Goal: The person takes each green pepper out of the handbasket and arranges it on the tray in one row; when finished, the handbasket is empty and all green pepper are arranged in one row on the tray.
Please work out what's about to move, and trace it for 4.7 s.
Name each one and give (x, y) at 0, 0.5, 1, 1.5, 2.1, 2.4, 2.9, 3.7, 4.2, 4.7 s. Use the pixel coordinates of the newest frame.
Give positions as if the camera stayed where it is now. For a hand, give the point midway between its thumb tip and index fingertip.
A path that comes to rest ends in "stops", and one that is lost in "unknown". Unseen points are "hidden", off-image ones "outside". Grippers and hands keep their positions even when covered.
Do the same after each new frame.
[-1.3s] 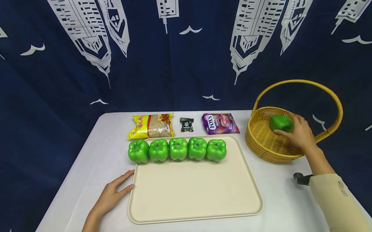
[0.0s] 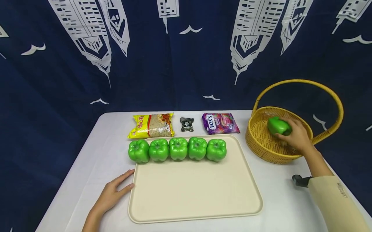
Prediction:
green bell pepper: (279, 126) (275, 130) (275, 131) (266, 131) (242, 146) (239, 150) stops
right hand: (282, 126) (279, 132) (282, 131) (270, 131) (248, 147) (245, 149) stops

